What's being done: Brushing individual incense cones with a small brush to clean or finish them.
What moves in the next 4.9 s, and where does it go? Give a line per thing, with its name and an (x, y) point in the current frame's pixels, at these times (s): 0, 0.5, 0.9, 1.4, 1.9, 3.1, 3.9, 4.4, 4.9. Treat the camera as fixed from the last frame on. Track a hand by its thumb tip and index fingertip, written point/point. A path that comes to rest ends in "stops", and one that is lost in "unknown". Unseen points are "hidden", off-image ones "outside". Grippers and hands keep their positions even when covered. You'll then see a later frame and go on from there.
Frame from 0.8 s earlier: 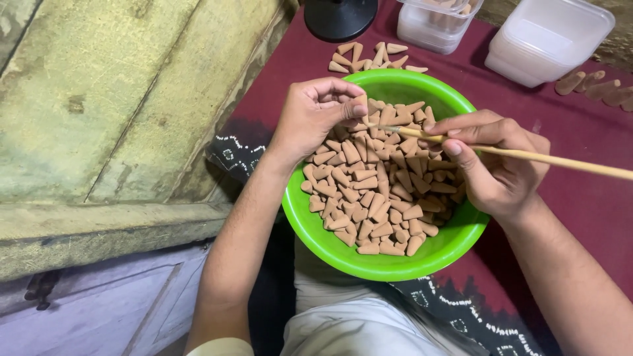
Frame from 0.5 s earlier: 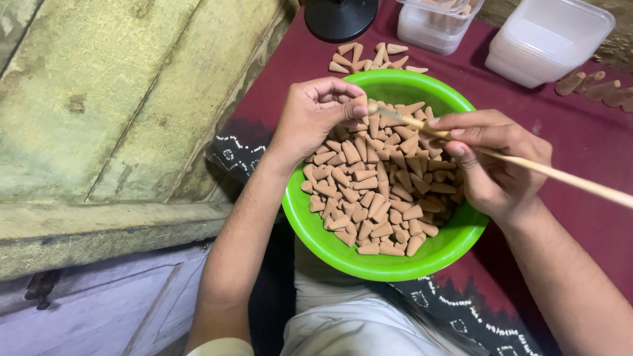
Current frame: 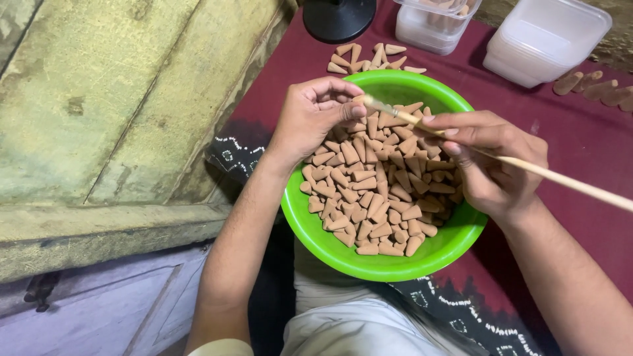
long wooden-handled paintbrush: (497, 157) (500, 156) (499, 159) (500, 155) (503, 154) (502, 159) (504, 169) (522, 154) (507, 173)
left hand: (364, 109)/(363, 93) (365, 110)/(364, 93) (361, 108)/(371, 87) (355, 113)/(375, 84) (366, 113)/(372, 91) (369, 119)/(365, 103) (365, 110)/(362, 95) (365, 104)/(366, 83) (363, 106)/(363, 85)
right hand: (446, 141)/(455, 140) (442, 152)/(446, 144) (433, 142)/(433, 135) (434, 143)/(431, 134) (438, 146)/(435, 138) (447, 146)/(445, 142) (450, 149)/(434, 148) (432, 142)/(425, 136) (442, 139)/(424, 144)

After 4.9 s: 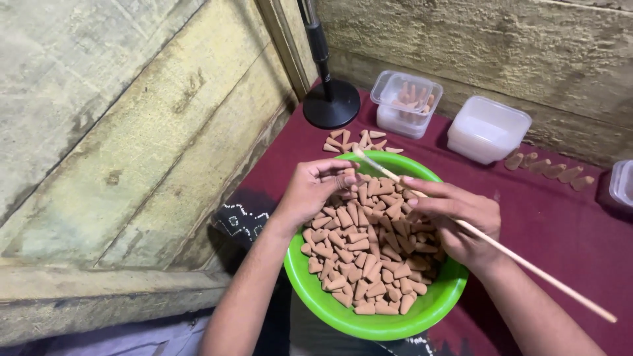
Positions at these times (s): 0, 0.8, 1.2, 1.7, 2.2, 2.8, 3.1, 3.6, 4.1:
long wooden-handled paintbrush: (472, 228) (479, 222) (483, 206) (487, 208) (490, 216) (501, 205) (487, 220) (482, 227) (479, 205)
tan incense cone: (349, 175) (348, 179) (350, 185) (352, 188) (351, 189) (353, 191) (348, 187) (352, 184) (351, 182)
left hand: (357, 178)/(355, 162) (356, 186)/(353, 170) (358, 188)/(362, 178) (357, 191)/(365, 173) (351, 190)/(362, 172) (352, 195)/(351, 174) (343, 190)/(356, 171) (349, 188)/(360, 168) (357, 189)/(354, 169)
right hand: (420, 203)/(406, 207) (414, 207)/(408, 209) (429, 201)/(420, 197) (427, 205)/(422, 200) (427, 208)/(420, 203) (432, 206)/(427, 201) (420, 208)/(415, 203) (423, 210)/(416, 205) (416, 200)/(410, 199)

